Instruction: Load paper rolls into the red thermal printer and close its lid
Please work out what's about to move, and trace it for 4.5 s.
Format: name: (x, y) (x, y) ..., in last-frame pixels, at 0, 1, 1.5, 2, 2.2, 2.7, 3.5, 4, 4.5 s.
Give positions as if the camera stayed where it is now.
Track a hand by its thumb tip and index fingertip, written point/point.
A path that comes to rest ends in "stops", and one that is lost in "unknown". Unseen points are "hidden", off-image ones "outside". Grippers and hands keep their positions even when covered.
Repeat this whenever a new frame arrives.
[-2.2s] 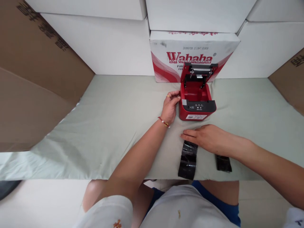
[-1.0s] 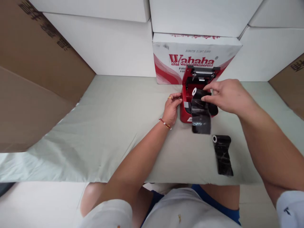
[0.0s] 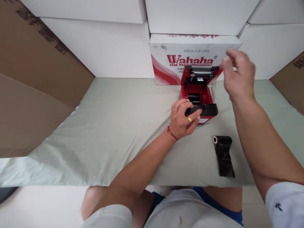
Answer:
red thermal printer with black lid: (199, 99) (201, 103) (203, 104) (204, 102) (204, 101) (200, 101) stops
black paper roll with white core: (194, 98) hidden hidden hidden hidden (198, 100) (194, 99) (194, 94) (224, 123)
left hand: (200, 120)/(202, 113) (184, 101)/(188, 90) (187, 103)/(175, 82) (189, 107)/(178, 81) (189, 106)/(180, 80) (186, 101)/(184, 87) stops
right hand: (223, 60)/(222, 55) (218, 104)/(205, 100) (211, 116)/(200, 115) (209, 117)/(204, 114) (209, 116)/(203, 115) (206, 95)/(200, 97) (200, 97)/(192, 96) (197, 96)/(194, 92) (230, 123)/(219, 119)

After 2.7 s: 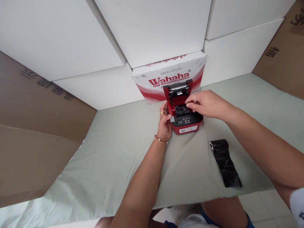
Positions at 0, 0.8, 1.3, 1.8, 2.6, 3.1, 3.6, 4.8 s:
black paper roll with white core: (183, 110) (183, 108) (182, 104) (208, 128) (194, 144) stops
black paper roll with white core: (219, 145) (219, 145) (219, 145) (219, 145) (217, 144) (187, 104) (182, 104) hidden
left hand: (171, 114)/(168, 101) (171, 113)/(168, 102) (172, 112)/(168, 102) (172, 112)/(168, 102) (173, 113)/(168, 101) (173, 118)/(171, 108) (193, 126)/(193, 119) (192, 127)/(197, 122)
right hand: (188, 104)/(184, 107) (187, 106)/(181, 106) (184, 105)/(181, 102) (207, 128)/(201, 124) (220, 148)/(213, 143) (188, 106)/(184, 100) (184, 104)/(180, 101) (199, 107)/(189, 109)

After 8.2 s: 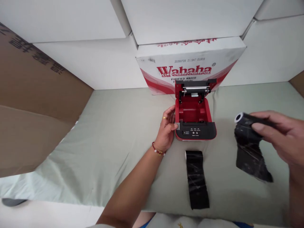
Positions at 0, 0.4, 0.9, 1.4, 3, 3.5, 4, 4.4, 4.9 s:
red thermal printer with black lid: (194, 115) (194, 115) (194, 115) (194, 115) (191, 114) (182, 142) (182, 147) (181, 154) (183, 149)
black paper roll with white core: (194, 156) (194, 156) (194, 156) (197, 177) (181, 136) (181, 136) (181, 136) hidden hidden
black paper roll with white core: (252, 122) (228, 127) (231, 137) stops
left hand: (178, 124)/(175, 107) (177, 123)/(175, 109) (178, 123)/(175, 110) (173, 121)/(173, 111) (177, 125)/(173, 103) (167, 164)/(162, 135) (132, 161)/(137, 133) (147, 161)/(155, 138) (162, 156)/(164, 141)
right hand: (244, 126)/(242, 121) (230, 131)/(226, 122) (208, 148)/(200, 145) (207, 176)/(195, 164) (213, 106)/(203, 96) (203, 142)/(200, 121) (226, 126)/(203, 98) (215, 159)/(199, 136) (209, 164)/(196, 143)

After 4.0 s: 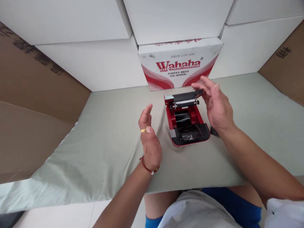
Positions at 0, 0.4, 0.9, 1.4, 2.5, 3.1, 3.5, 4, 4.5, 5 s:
black paper roll with white core: (183, 118) hidden hidden hidden (184, 118) (186, 115) (187, 115) (187, 114) (187, 114) (242, 134)
left hand: (149, 129)/(151, 108) (161, 131)/(165, 112) (172, 130)/(172, 117) (175, 131)/(164, 103) (174, 122)/(171, 108) stops
right hand: (220, 90)/(199, 79) (215, 120)/(200, 108) (211, 127)/(199, 113) (211, 146)/(194, 137) (188, 117)/(186, 114) (188, 115)/(183, 110) (188, 114)/(182, 109) (188, 113)/(182, 107) (187, 114)/(183, 108) (239, 134)/(232, 129)

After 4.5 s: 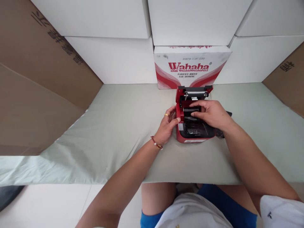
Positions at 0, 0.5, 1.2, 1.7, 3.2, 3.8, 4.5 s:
black paper roll with white core: (191, 113) (243, 132) (203, 150) stops
black paper roll with white core: (228, 115) (228, 115) (225, 114) (224, 129) hidden hidden hidden
left hand: (180, 117)/(177, 107) (181, 117)/(177, 107) (180, 117)/(177, 108) (178, 117)/(174, 111) (194, 142)/(202, 135) (173, 120)/(180, 110) (181, 126)/(168, 102)
right hand: (191, 113)/(188, 107) (240, 131)/(233, 127) (224, 113)/(222, 111) (216, 133)/(206, 125) (210, 110)/(198, 109) (213, 116)/(200, 114) (209, 142)/(201, 137)

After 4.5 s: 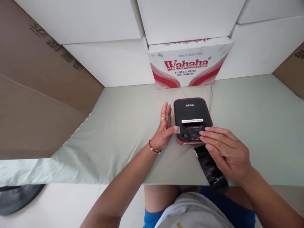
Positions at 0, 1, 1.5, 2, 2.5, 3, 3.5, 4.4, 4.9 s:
black paper roll with white core: (201, 151) (201, 151) (201, 151) (201, 151) (201, 151) (205, 164) (192, 111) (186, 117) hidden
black paper roll with white core: hidden (189, 116) (191, 113) (210, 124) (231, 137) stops
left hand: (178, 127)/(166, 102) (176, 121)/(175, 106) (177, 121)/(175, 107) (177, 120)/(175, 107) (176, 121)/(174, 109) (176, 120)/(174, 109) (170, 123)/(169, 111) (192, 145)/(201, 138) (191, 145)/(200, 138)
right hand: (207, 145)/(198, 140) (196, 113)/(190, 112) (195, 116)/(190, 110) unknown

